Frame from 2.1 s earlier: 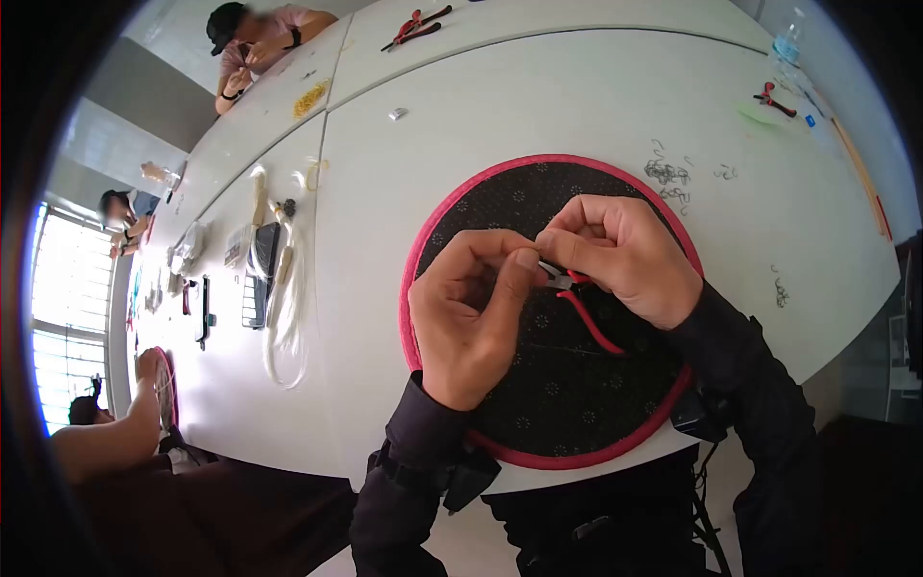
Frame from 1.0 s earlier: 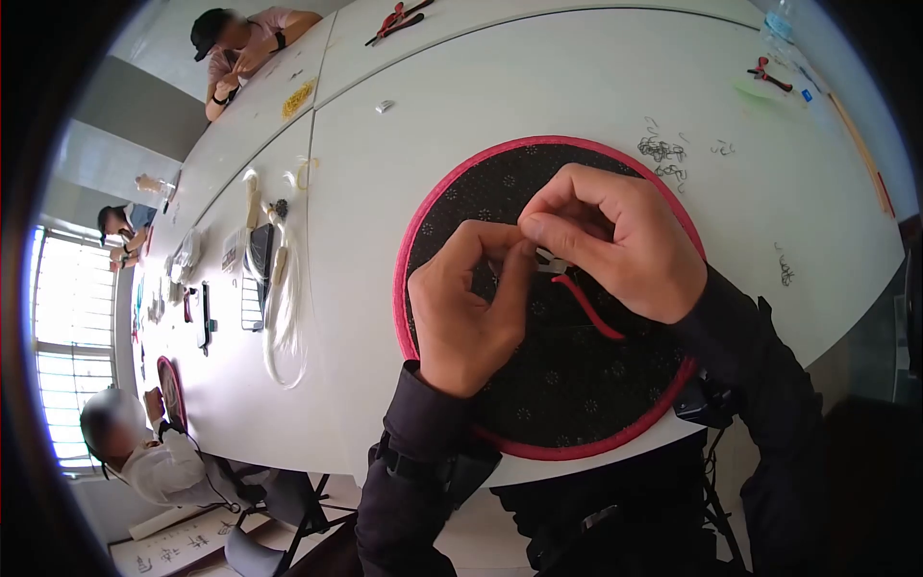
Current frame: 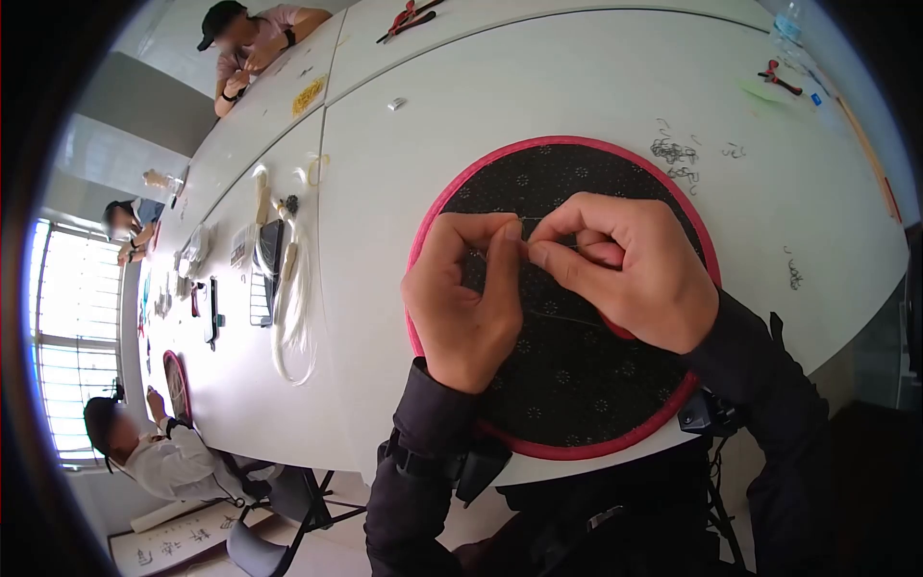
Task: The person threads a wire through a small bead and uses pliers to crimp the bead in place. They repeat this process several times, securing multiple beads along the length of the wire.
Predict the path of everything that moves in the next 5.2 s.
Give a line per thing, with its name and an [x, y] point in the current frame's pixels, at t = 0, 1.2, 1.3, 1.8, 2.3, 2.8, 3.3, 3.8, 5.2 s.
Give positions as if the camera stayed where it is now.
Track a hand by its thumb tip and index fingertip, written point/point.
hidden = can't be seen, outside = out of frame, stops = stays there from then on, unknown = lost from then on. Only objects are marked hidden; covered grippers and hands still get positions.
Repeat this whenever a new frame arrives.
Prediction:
thin wire with small bead: [525, 231] [529, 230] [536, 235] [551, 237] [541, 231] [546, 231] [516, 213] [508, 219] [497, 218]
left hand: [509, 228]/[504, 232] [519, 233]/[512, 233] [530, 248]/[525, 244] [544, 256]/[542, 250] [524, 237]/[518, 228] [533, 237]/[527, 234] [493, 212]/[504, 207] [471, 204]/[490, 204] [379, 210]/[401, 207]
right hand: [550, 256]/[559, 249] [547, 248]/[556, 239] [551, 234]/[560, 227] [554, 225]/[560, 236] [557, 238]/[550, 224] [562, 223]/[557, 230] [538, 240]/[536, 218] [547, 229]/[557, 213] [641, 228]/[604, 233]

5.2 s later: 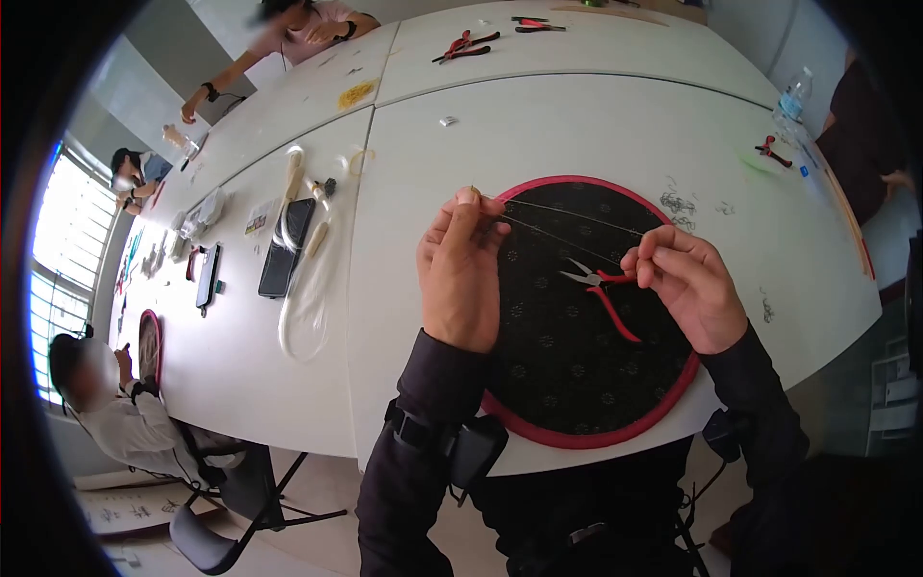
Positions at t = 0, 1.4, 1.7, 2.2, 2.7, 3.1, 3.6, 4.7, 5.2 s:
thin wire with small bead: [562, 221] [587, 224] [588, 223] [587, 223] [579, 221] [577, 223] [569, 235] [569, 222] [591, 234]
left hand: [466, 195]/[483, 197] [577, 230]/[578, 226] [575, 231]/[577, 227] [581, 229]/[579, 226] [571, 226]/[571, 226] [569, 222]/[567, 224] [555, 230]/[551, 227] [558, 219]/[556, 222] [575, 250]/[573, 242]
right hand: [662, 244]/[634, 246] [601, 224]/[608, 220] [603, 220]/[608, 216] [603, 219]/[610, 213] [591, 225]/[585, 232] [587, 240]/[588, 243] [591, 259]/[588, 250] [584, 252]/[585, 243] [602, 223]/[603, 216]

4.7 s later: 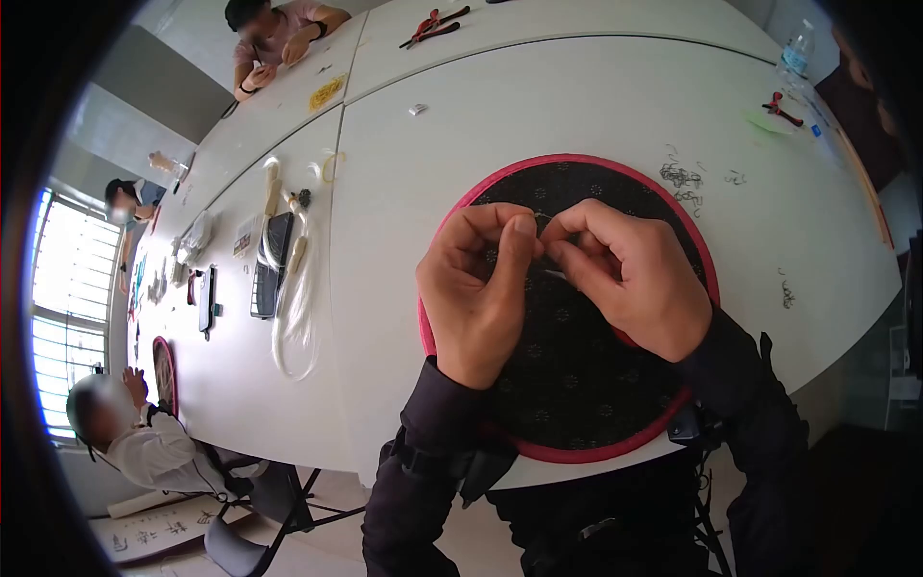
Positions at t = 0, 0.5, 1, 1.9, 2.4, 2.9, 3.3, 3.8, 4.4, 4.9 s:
thin wire with small bead: [541, 221] [570, 230] [557, 228] [570, 235] [551, 228] [572, 238] [553, 226] [575, 232] [554, 227] [551, 226]
left hand: [524, 220]/[525, 221] [554, 249]/[552, 240] [542, 233]/[542, 232] [560, 240]/[554, 241] [538, 230]/[531, 228] [561, 244]/[556, 244] [537, 232]/[532, 229] [560, 253]/[557, 248] [536, 230]/[533, 232] [535, 224]/[542, 235]
right hand: [563, 254]/[563, 243] [582, 217]/[583, 208] [577, 242]/[583, 242] [583, 223]/[586, 227] [569, 255]/[577, 248] [581, 222]/[583, 226] [567, 254]/[567, 254] [589, 215]/[590, 217] [566, 249]/[564, 252] [570, 248]/[572, 252]

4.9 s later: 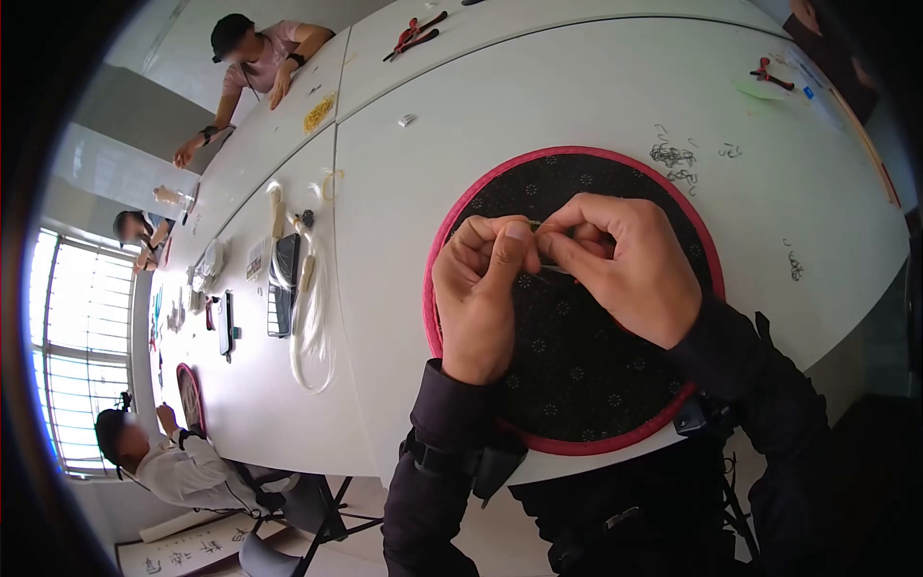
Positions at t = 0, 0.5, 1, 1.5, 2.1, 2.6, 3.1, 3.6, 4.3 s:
thin wire with small bead: [535, 224] [542, 228] [555, 238] [559, 233] [542, 233] [538, 224] [559, 232] [557, 229] [532, 221]
left hand: [518, 223]/[527, 233] [536, 236]/[533, 238] [556, 240]/[553, 253] [554, 236]/[552, 248] [533, 229]/[542, 239] [511, 222]/[528, 239] [545, 226]/[554, 234] [549, 229]/[553, 236] [516, 221]/[517, 225]
right hand: [557, 243]/[559, 247] [564, 219]/[563, 221] [560, 222]/[563, 223] [564, 214]/[564, 223] [558, 239]/[561, 237] [567, 225]/[572, 230] [571, 204]/[568, 213] [564, 214]/[562, 225] [544, 235]/[544, 239]

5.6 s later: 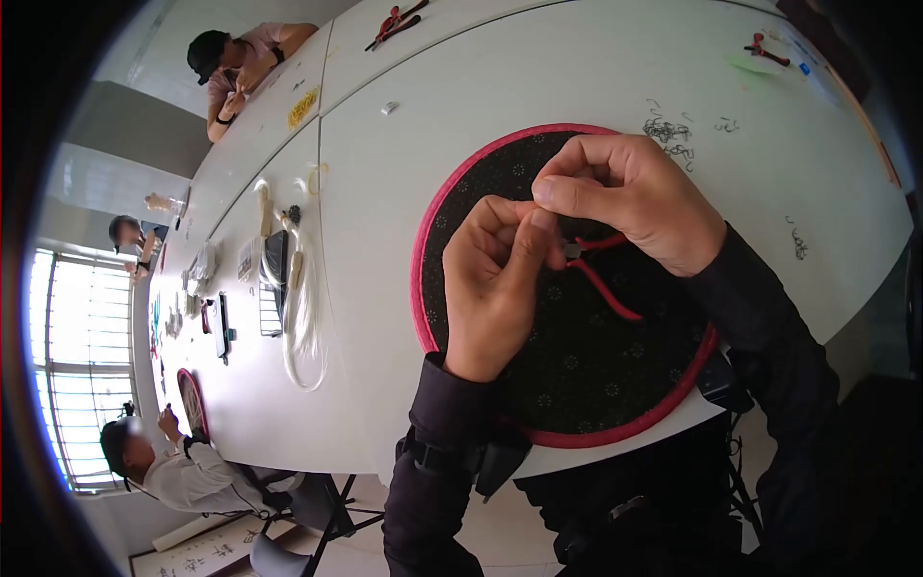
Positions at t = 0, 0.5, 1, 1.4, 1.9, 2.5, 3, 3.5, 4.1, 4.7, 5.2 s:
thin wire with small bead: [542, 208] [543, 210] [543, 205] [522, 201] [525, 202] [539, 208] [539, 207] [520, 198] [534, 208] [550, 209] [536, 201]
left hand: [543, 210]/[552, 225] [548, 213]/[550, 225] [530, 207]/[540, 216] [505, 196]/[508, 203] [503, 197]/[516, 202] [534, 209]/[539, 220] [529, 203]/[534, 211] [506, 194]/[515, 199] [533, 208]/[541, 218] [540, 214]/[543, 222] [527, 209]/[532, 214]
right hand: [546, 190]/[543, 201] [549, 195]/[546, 204] [550, 187]/[551, 203] [550, 216]/[559, 213] [552, 213]/[556, 215] [549, 193]/[554, 199] [553, 207]/[549, 217] [540, 210]/[536, 208] [553, 208]/[551, 201] [555, 190]/[565, 200] [545, 196]/[548, 215]

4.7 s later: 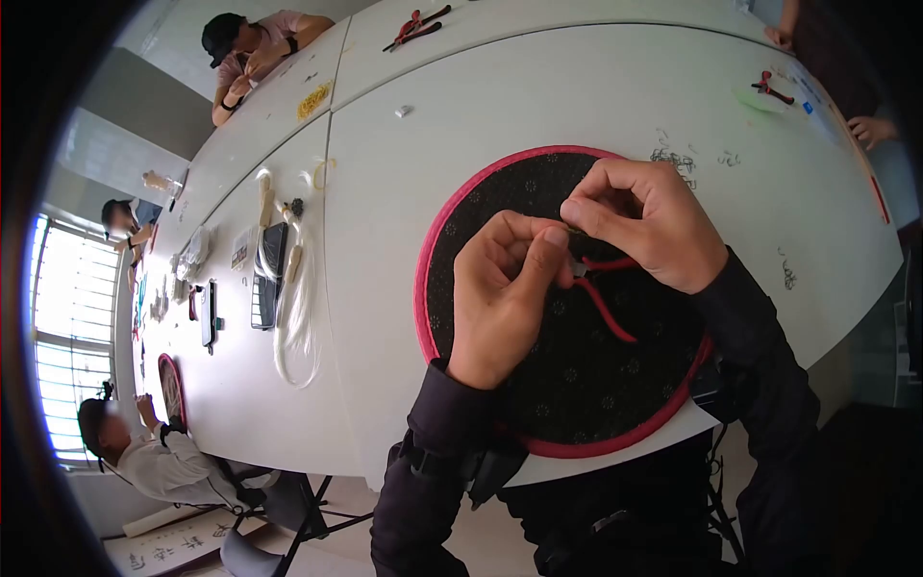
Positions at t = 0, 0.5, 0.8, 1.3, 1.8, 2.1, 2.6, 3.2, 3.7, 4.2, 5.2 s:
thin wire with small bead: [567, 226] [556, 218] [544, 215] [526, 211] [552, 220] [559, 220] [548, 216] [559, 218] [558, 216] [562, 228] [565, 226]
left hand: [559, 230]/[559, 238] [548, 224]/[550, 229] [535, 214]/[542, 218] [509, 208]/[512, 214] [531, 214]/[539, 223] [552, 223]/[558, 235] [536, 216]/[538, 223] [552, 227]/[551, 229] [552, 225]/[550, 228] [566, 230]/[563, 239] [564, 232]/[560, 234]
right hand: [573, 209]/[580, 220] [565, 214]/[564, 232] [556, 215]/[553, 224] [544, 239]/[544, 234] [563, 198]/[567, 202] [563, 200]/[571, 206] [551, 217]/[548, 224] [573, 201]/[598, 227] [575, 193]/[579, 221] [573, 213]/[573, 214] [572, 201]/[590, 235]

